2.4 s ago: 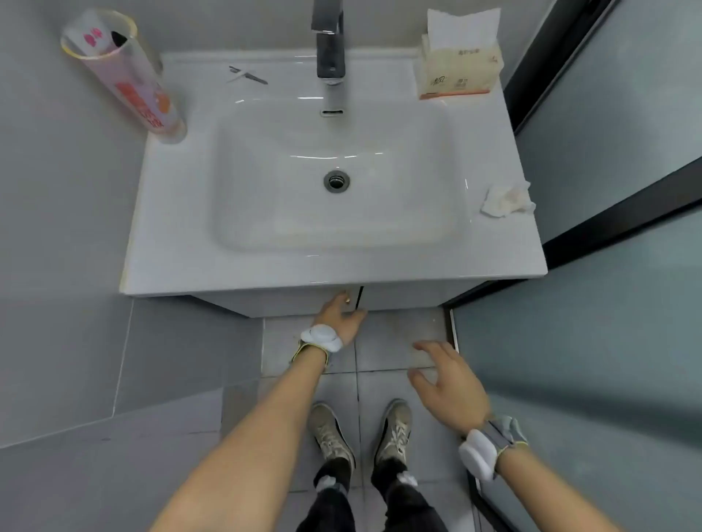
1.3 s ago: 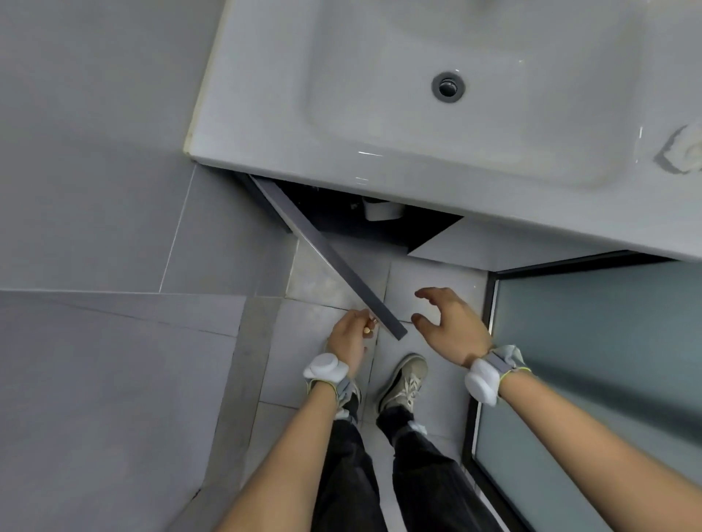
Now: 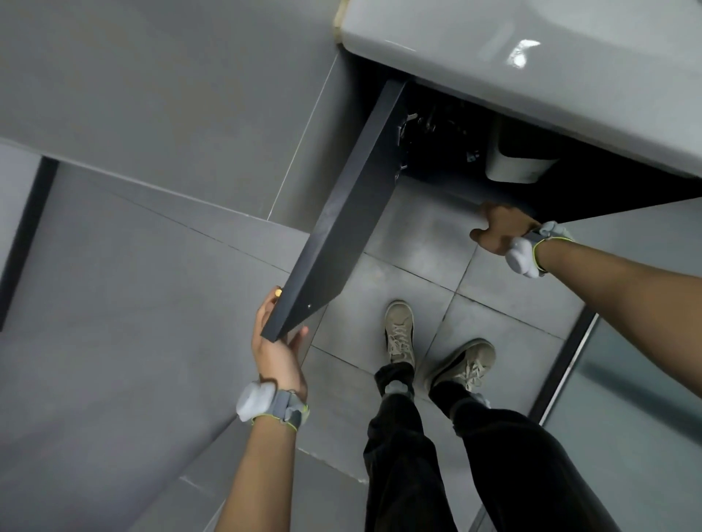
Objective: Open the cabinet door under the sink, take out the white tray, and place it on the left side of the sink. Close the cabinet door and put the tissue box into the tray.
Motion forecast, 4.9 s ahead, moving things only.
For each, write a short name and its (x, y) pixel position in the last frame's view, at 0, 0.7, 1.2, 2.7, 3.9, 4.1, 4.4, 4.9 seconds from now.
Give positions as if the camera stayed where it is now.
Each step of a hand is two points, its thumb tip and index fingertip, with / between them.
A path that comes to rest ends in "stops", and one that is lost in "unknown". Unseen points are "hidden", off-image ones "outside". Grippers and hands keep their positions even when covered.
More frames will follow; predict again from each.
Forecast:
dark grey cabinet door: (346, 214) (367, 215) stops
white plastic tray: (520, 157) (517, 155) (519, 164) (693, 325) outside outside outside outside
left hand: (277, 316)/(283, 294) (385, 345)/(396, 346) (399, 351)/(410, 353) (616, 268)/(543, 329) outside outside outside (400, 10)/(408, 45)
right hand: (472, 231)/(481, 211) (505, 188)/(533, 154) (504, 192)/(522, 188) outside outside outside outside outside

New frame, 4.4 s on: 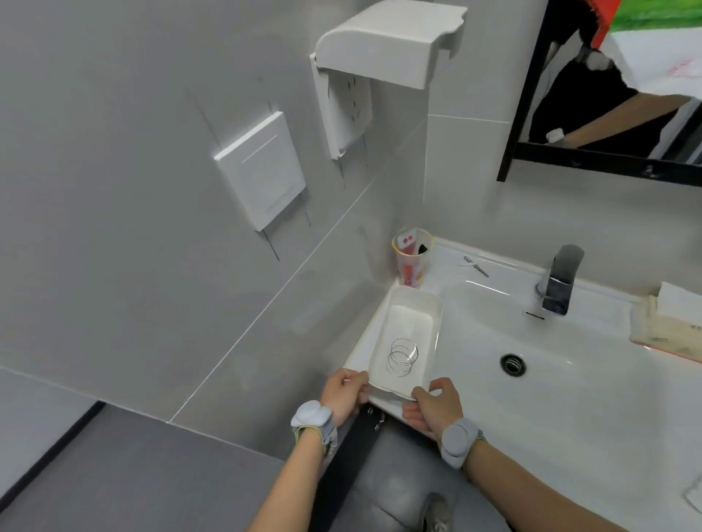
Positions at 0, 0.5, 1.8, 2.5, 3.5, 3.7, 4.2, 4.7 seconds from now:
dark grey cabinet door: (349, 461) (349, 461) (336, 471) (351, 477) (423, 467) (428, 458) (438, 455) (435, 448)
white plastic tray: (406, 342) (385, 331) stops
left hand: (365, 374)/(364, 382) (350, 400)/(351, 411) (304, 524)/(292, 515) outside (470, 493)/(462, 512) (486, 491)/(471, 498) (503, 490)/(485, 482) (510, 501)/(493, 473)
right hand: (415, 395)/(427, 389) (382, 385)/(393, 378) (405, 487)/(405, 492) outside (542, 482)/(540, 487) (548, 470)/(544, 476) (566, 459)/(564, 464) (583, 458)/(581, 462)

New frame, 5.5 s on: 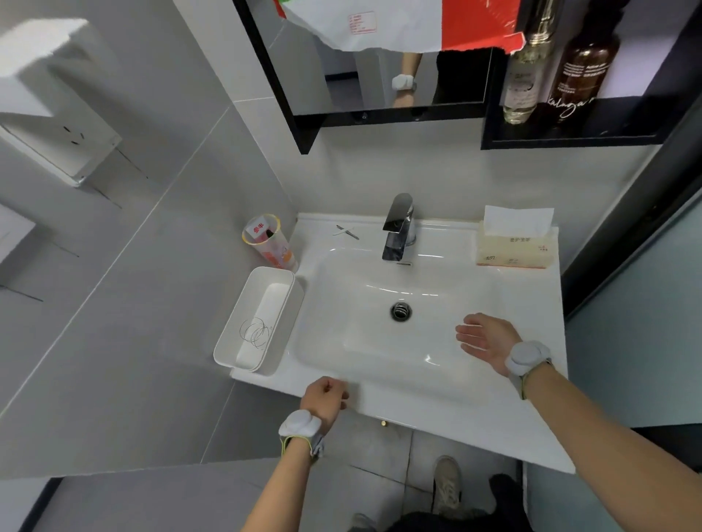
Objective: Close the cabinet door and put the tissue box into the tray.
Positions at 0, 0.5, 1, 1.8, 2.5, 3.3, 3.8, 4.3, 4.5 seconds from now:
cream tissue pack: (516, 245) (516, 245) (514, 243) (449, 312) (309, 318) (235, 319) (230, 323) stops
left hand: (340, 386)/(346, 393) (354, 364)/(359, 369) (339, 378)/(345, 382) (366, 358)/(368, 353) (283, 332)/(277, 316) (218, 351)/(224, 344) (207, 355)/(221, 351) (206, 361)/(224, 359) (211, 359)/(226, 359)
right hand: (465, 318)/(463, 322) (541, 261)/(535, 262) (543, 254)/(547, 253) (484, 326)/(485, 323) (338, 321)/(343, 318) (256, 294)/(259, 291) (256, 301)/(254, 300) (262, 304)/(261, 303) (262, 304)/(260, 304)

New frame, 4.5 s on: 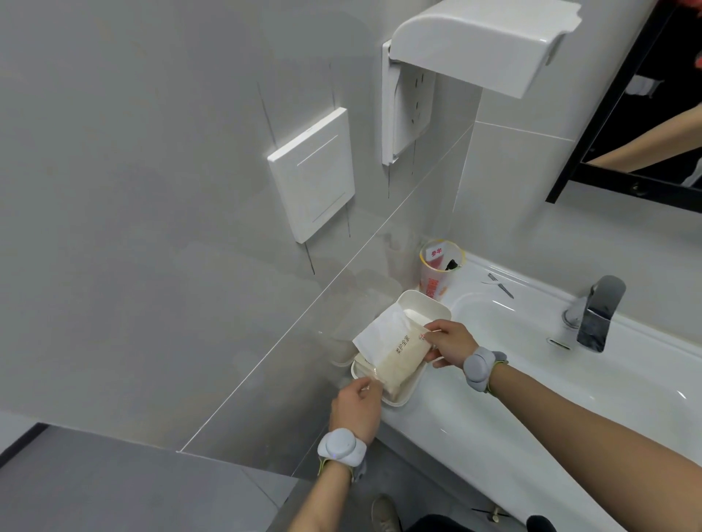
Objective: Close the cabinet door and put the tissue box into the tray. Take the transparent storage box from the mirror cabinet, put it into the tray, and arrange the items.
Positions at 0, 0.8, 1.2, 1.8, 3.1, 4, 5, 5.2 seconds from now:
left hand: (380, 383)/(386, 387) (377, 379)/(371, 399) (398, 372)/(393, 389) (485, 368)/(479, 384) outside outside outside outside
right hand: (426, 338)/(423, 336) (423, 339)/(423, 327) (447, 331)/(445, 324) (544, 372)/(539, 368) unknown

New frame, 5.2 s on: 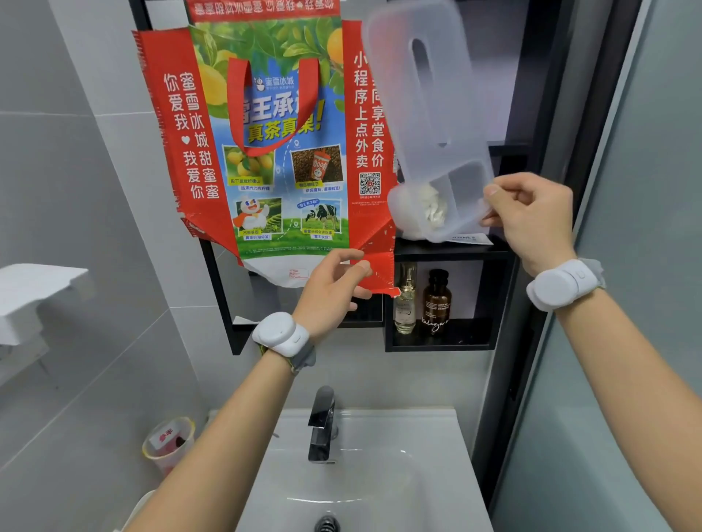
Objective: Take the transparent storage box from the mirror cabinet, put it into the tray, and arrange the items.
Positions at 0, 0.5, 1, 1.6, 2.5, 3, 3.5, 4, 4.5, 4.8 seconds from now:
transparent plastic storage box: (430, 121) (341, 299) (286, 427) (172, 517) outside outside outside outside stops
left hand: (364, 261)/(365, 255) (273, 274)/(311, 273) (231, 395)/(240, 402) (119, 503)/(131, 507) outside outside outside outside outside outside
right hand: (489, 188)/(486, 186) (419, 314)/(415, 315) (357, 419)/(358, 420) (237, 509)/(246, 506) (197, 517)/(212, 517) (163, 520)/(176, 509) outside/(161, 523) outside/(131, 531) outside/(133, 527) outside/(143, 531)

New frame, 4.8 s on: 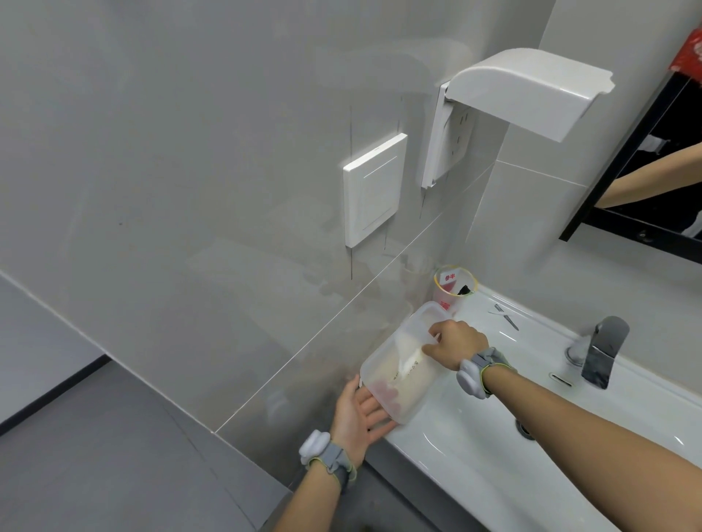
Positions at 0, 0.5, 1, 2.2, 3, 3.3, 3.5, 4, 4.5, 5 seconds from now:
left hand: (361, 374)/(387, 384) (407, 386)/(392, 378) (400, 379)/(402, 375) (421, 357)/(405, 390) (429, 377)/(425, 380) (426, 357)/(411, 381) (431, 353)/(409, 387) (435, 362)/(417, 382) (419, 364)/(434, 351) (409, 384)/(398, 373)

